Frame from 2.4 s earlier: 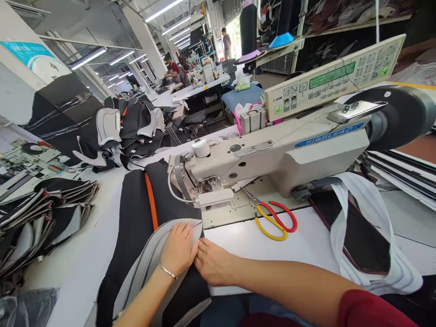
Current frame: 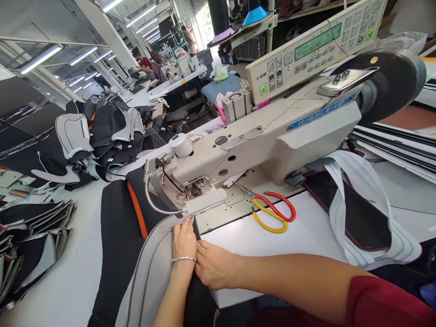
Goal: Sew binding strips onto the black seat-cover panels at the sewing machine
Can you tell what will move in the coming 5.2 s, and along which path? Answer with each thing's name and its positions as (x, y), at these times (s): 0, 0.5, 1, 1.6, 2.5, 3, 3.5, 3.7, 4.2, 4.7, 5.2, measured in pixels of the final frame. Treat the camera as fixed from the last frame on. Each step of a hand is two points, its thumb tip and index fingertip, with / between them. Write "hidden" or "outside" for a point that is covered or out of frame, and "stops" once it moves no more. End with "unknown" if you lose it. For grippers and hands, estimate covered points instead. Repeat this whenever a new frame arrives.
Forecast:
black and grey seat cover with orange stripe: (144, 250) (150, 248) (156, 246) (156, 244) (157, 250) (158, 249) (154, 229) (153, 222) (151, 223) (153, 237) (151, 250)
scissors with red and yellow handles: (266, 207) (266, 207) (266, 207) (266, 207) (266, 207) (266, 207) (266, 207) (271, 206) (298, 213) stops
left hand: (187, 231)/(192, 219) (195, 222)/(201, 214) (201, 219)/(208, 216) (201, 220)/(208, 215) (202, 239)/(209, 240) (204, 238)/(212, 232) (202, 230)/(210, 226) (203, 230)/(210, 226) (203, 230)/(210, 226) (204, 232)/(212, 228) (213, 238)/(211, 222)
right hand: (199, 273)/(193, 259) (210, 261)/(206, 252) (214, 256)/(209, 250) (215, 260)/(206, 248) (216, 281)/(206, 266) (217, 280)/(210, 270) (233, 231)/(230, 225) (274, 213)/(260, 199) (253, 197)/(246, 195) (235, 184)/(231, 185) (233, 254)/(235, 254)

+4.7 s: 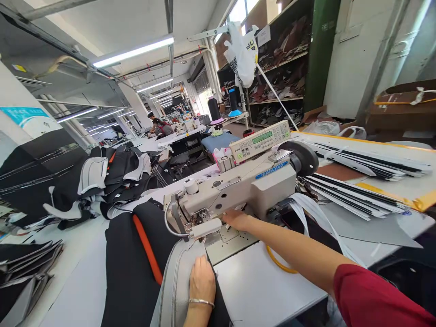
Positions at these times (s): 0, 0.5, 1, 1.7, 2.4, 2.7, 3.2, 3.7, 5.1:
black and grey seat cover with orange stripe: (155, 272) (155, 282) (161, 276) (163, 276) (158, 278) (159, 276) (157, 273) (157, 274) (162, 275)
short white strip: hidden (228, 250) (197, 275) (209, 275) (207, 279) (206, 280) (208, 263) (208, 259) (208, 260)
left hand: (203, 268)/(210, 267) (211, 271)/(210, 254) (194, 261)/(199, 249) (201, 259)/(206, 250) (199, 258)/(204, 256) (200, 256)/(204, 255) (195, 273)/(202, 265) (185, 313)/(200, 292) (212, 275)/(215, 274)
right hand: (230, 221)/(227, 221) (229, 278)/(230, 280) (208, 292)/(201, 284) (212, 297)/(212, 293) (208, 299)/(202, 295) (209, 304)/(200, 291) (212, 284)/(207, 277) (214, 304)/(212, 298) (223, 322)/(225, 319)

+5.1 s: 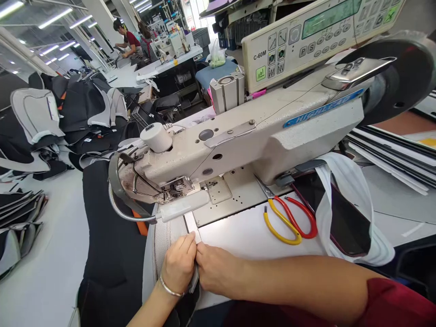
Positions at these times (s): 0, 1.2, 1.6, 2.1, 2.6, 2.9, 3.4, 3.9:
black and grey seat cover with orange stripe: (133, 245) (127, 237) (126, 236) (126, 237) (123, 236) stops
left hand: (194, 245)/(198, 241) (181, 217)/(186, 217) (184, 223)/(189, 222) (183, 221)/(189, 220) (181, 212)/(186, 215) (186, 236)/(193, 223) (187, 236)/(192, 223) (187, 224)/(193, 221)
right hand: (205, 277)/(207, 276) (190, 245)/(190, 243) (191, 242)/(194, 243) (191, 235)/(188, 236) (192, 228)/(191, 232) (196, 231)/(198, 234) (196, 232)/(199, 236) (195, 253)/(191, 244)

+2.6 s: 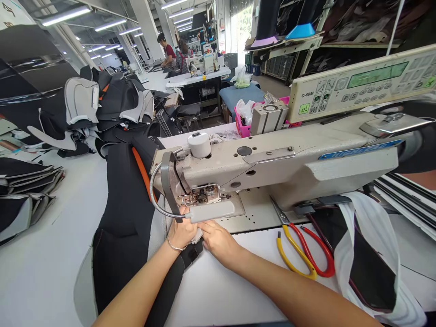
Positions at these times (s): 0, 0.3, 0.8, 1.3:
left hand: (193, 217)/(197, 221) (195, 242)/(204, 231) (197, 242)/(203, 230) (199, 231)/(204, 228)
right hand: (201, 236)/(199, 239) (205, 239)/(206, 244) (204, 241)/(206, 245) (200, 262)/(197, 252)

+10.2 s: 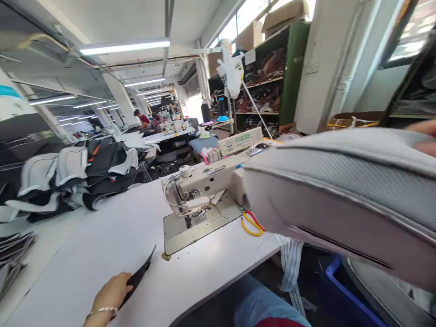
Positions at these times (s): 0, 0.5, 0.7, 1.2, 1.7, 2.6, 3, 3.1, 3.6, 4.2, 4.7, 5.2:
curved black panel with grey backing: hidden (101, 212) (133, 260) (167, 270) (172, 284) (176, 273) (184, 273) (185, 272) (193, 278) (192, 265) (188, 260) (186, 255)
small grey and black fabric piece: (138, 274) (148, 261) (151, 256) (159, 245) (167, 250) (179, 235) (184, 229) (183, 229) (186, 234) hidden hidden hidden

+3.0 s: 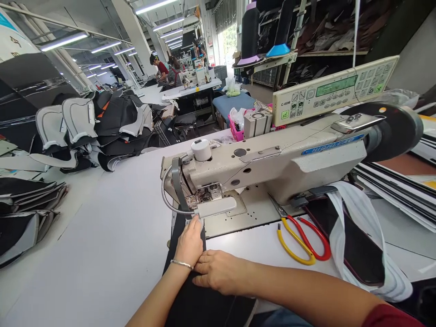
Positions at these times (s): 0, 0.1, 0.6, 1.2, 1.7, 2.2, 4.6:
curved black panel with grey backing: (191, 282) (192, 281) (201, 292) (202, 274) (197, 269) (195, 258) (165, 209)
left hand: (192, 237)/(201, 227) (193, 237)/(202, 226) (196, 242)/(204, 233) (201, 226)/(205, 225) (197, 225)/(205, 221) (197, 218)/(203, 218) (195, 216)/(201, 217)
right hand: (204, 284)/(194, 284) (205, 284)/(195, 284) (206, 276)/(201, 280) (208, 238)/(200, 246) (222, 258)/(216, 255) (218, 237)/(215, 239) (175, 243)/(173, 228)

